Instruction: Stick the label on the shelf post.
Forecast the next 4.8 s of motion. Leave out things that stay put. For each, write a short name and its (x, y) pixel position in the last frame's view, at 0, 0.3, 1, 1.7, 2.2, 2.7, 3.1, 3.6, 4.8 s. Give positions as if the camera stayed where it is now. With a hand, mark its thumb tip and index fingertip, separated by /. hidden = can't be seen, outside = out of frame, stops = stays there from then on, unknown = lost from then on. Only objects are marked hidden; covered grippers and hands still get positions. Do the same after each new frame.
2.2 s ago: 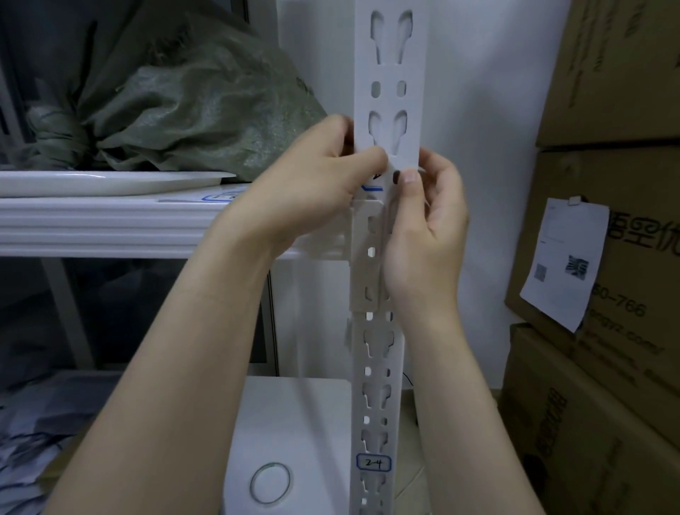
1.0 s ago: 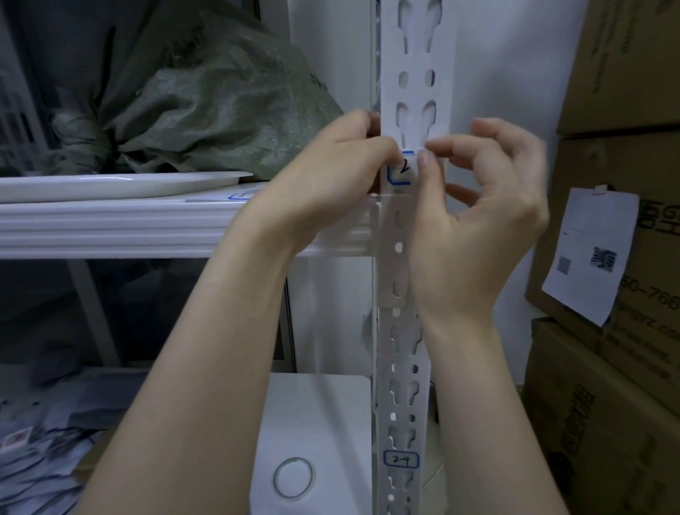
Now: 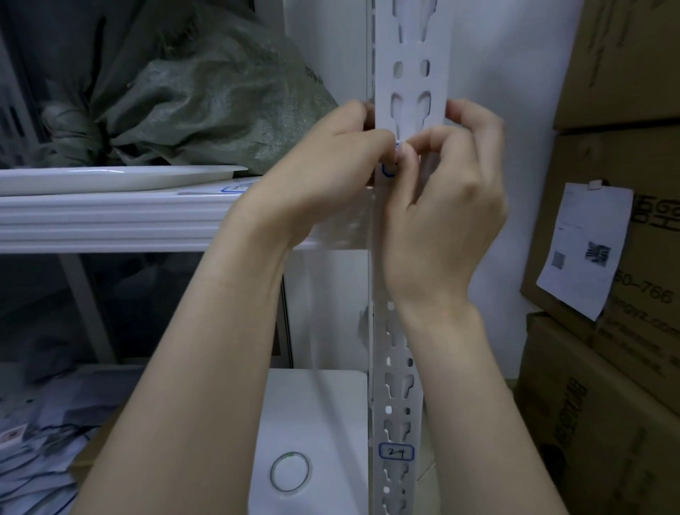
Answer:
left hand: (391, 150)/(406, 139) (387, 158)/(396, 144) (392, 162)/(405, 146) (380, 168)/(396, 143) (386, 165)/(403, 149) (381, 166)/(390, 147) (385, 171)/(399, 143) stops
right hand: (412, 145)/(415, 153) (422, 145)/(426, 146) (415, 141)/(413, 152) (421, 148)/(428, 154) (419, 137)/(415, 149) (420, 145)/(417, 156) (418, 145)/(418, 149) (403, 155)/(405, 166) (407, 150)/(411, 151)

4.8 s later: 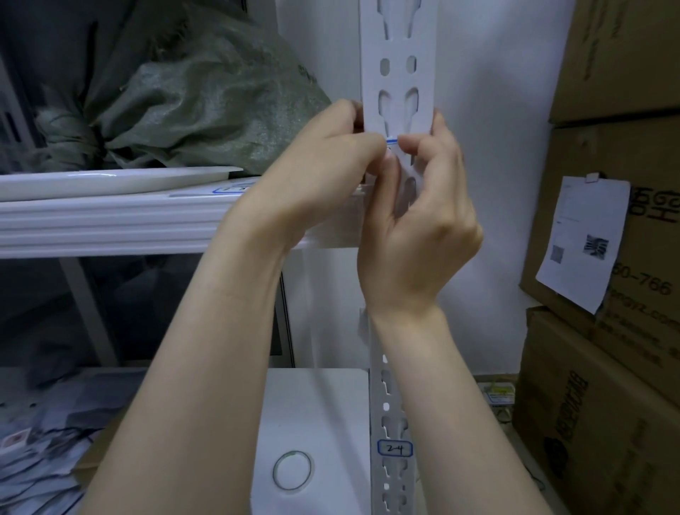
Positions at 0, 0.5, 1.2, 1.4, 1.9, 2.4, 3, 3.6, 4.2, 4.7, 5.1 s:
small blue-bordered label marked 2: (390, 148) (391, 148) (388, 154) (389, 153) (389, 150) (388, 155) (387, 162) (386, 158) (386, 161) stops
left hand: (372, 168)/(390, 139) (374, 168)/(388, 142) (373, 167)/(388, 141) (373, 169)/(385, 141) (371, 168)/(385, 143) (376, 155)/(384, 141) (395, 144)/(385, 138) (402, 130)/(390, 143) (396, 138)/(386, 140) (398, 142)/(389, 130) (398, 144)/(386, 140)
right hand: (398, 147)/(402, 147) (403, 152)/(399, 161) (407, 155)/(399, 158) (405, 154)/(401, 151) (402, 154)/(404, 146) (415, 162)/(405, 162) (412, 166)/(413, 166) (413, 172)/(413, 166) (405, 174)/(409, 168) stops

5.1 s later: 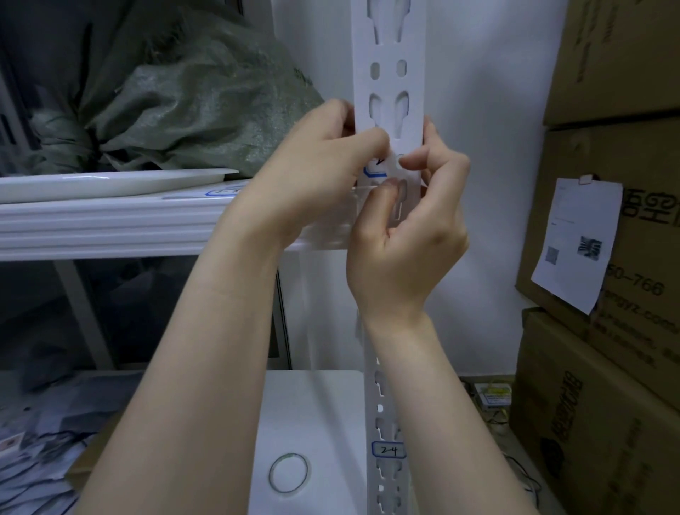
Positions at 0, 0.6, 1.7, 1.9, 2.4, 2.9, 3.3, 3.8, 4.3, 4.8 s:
left hand: (389, 147)/(378, 143) (394, 138)/(380, 132) (364, 135)/(368, 157) unknown
right hand: (394, 179)/(400, 170) (399, 181)/(401, 173) (399, 138)/(404, 139) (401, 134)/(396, 145) (393, 130)/(395, 149) (412, 143)/(405, 150) (395, 141)/(397, 155) (412, 139)/(408, 152) (403, 142)/(404, 154) (406, 146)/(406, 157)

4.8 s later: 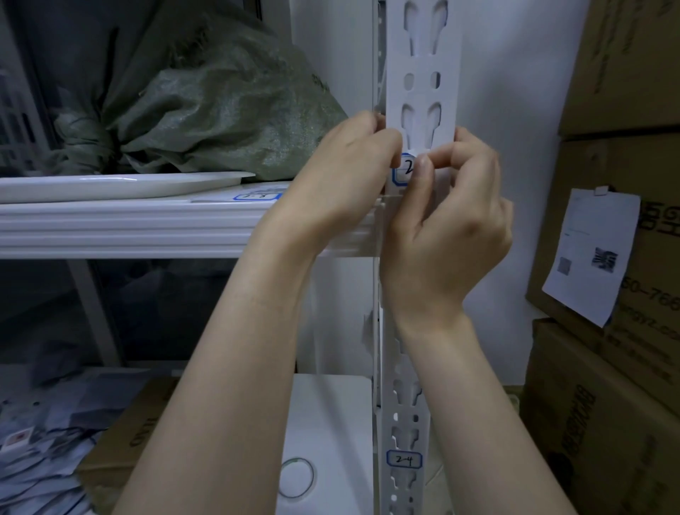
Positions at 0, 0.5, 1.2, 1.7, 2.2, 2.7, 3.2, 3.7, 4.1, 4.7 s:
left hand: (392, 152)/(399, 158) (392, 150)/(387, 158) (391, 153)/(394, 160) (398, 157)/(405, 153) (392, 150)/(409, 147) (391, 143)/(402, 140) (397, 142)/(405, 143) (404, 142)/(410, 142) (398, 140)/(404, 142) (401, 140)/(410, 142)
right hand: (436, 156)/(434, 167) (430, 155)/(429, 168) (425, 159)/(433, 162) (427, 152)/(425, 166) (425, 156)/(426, 167) (420, 161)/(421, 171) (423, 155)/(433, 158) (419, 158)/(422, 171) (426, 165)/(429, 167) (421, 159)/(424, 170)

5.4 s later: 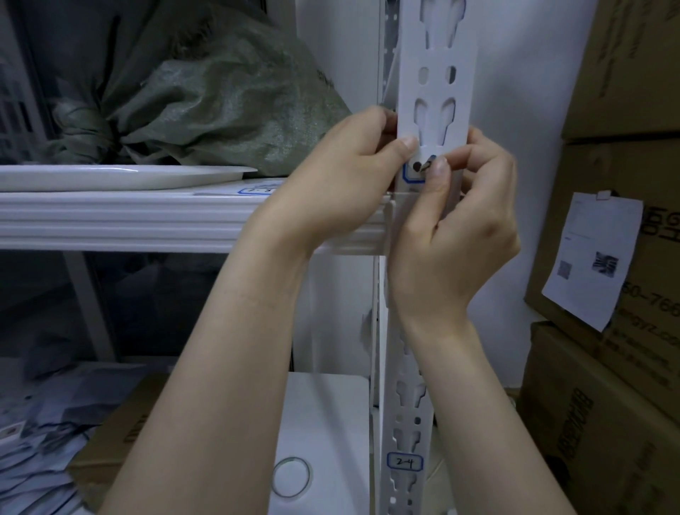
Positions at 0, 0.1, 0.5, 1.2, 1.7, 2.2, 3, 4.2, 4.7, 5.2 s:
small blue-bordered label marked 2: (422, 168) (425, 166) (435, 153) (424, 159) (416, 164) hidden hidden (409, 168) hidden hidden
left hand: (416, 133)/(416, 134) (415, 133)/(418, 134) (407, 137)/(414, 137) (435, 140)/(445, 143) (392, 168)/(394, 153) (414, 155)/(420, 162) (445, 155)/(462, 171) (384, 140)/(383, 140) (381, 157)/(381, 143) (421, 151)/(416, 142)
right hand: (450, 163)/(447, 169) (459, 160)/(453, 166) (459, 156)/(453, 156) (453, 166)/(440, 163) (458, 165)/(465, 149) (432, 169)/(422, 157) (477, 162)/(460, 175) (424, 156)/(421, 150) (417, 164)/(410, 164) (436, 117)/(412, 163)

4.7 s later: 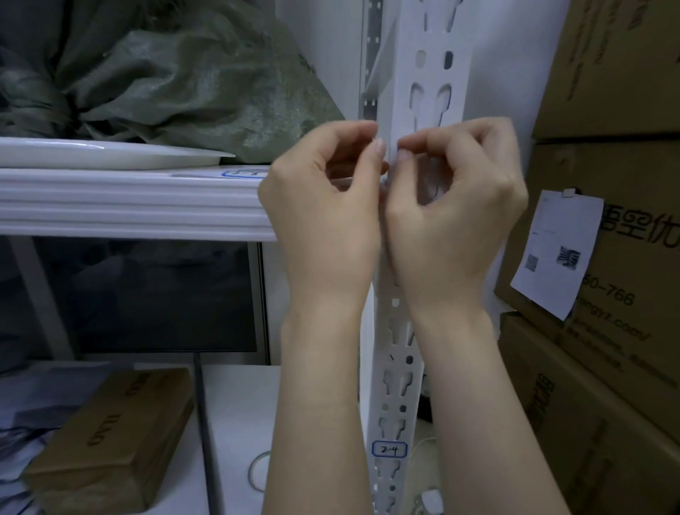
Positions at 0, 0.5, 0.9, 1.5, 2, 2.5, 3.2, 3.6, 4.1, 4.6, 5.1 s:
small blue-bordered label marked 2: hidden hidden hidden (409, 154) (405, 148) (401, 141) (405, 145) (405, 146) (405, 147) (405, 148) (413, 159)
left hand: (374, 142)/(375, 127) (418, 136)/(414, 126) (418, 141)/(415, 137) (387, 115)/(395, 99) (396, 125)/(406, 170) (386, 135)/(398, 150) (379, 141)/(404, 158) (386, 130)/(409, 181) (401, 120)/(410, 163) (378, 144)/(404, 150) (406, 135)/(404, 135)
right hand: (411, 150)/(404, 150) (435, 101)/(409, 148) (426, 133)/(425, 128) (464, 151)/(455, 150) (462, 163)/(452, 163) (464, 165)/(453, 164) (462, 167)/(453, 167) stops

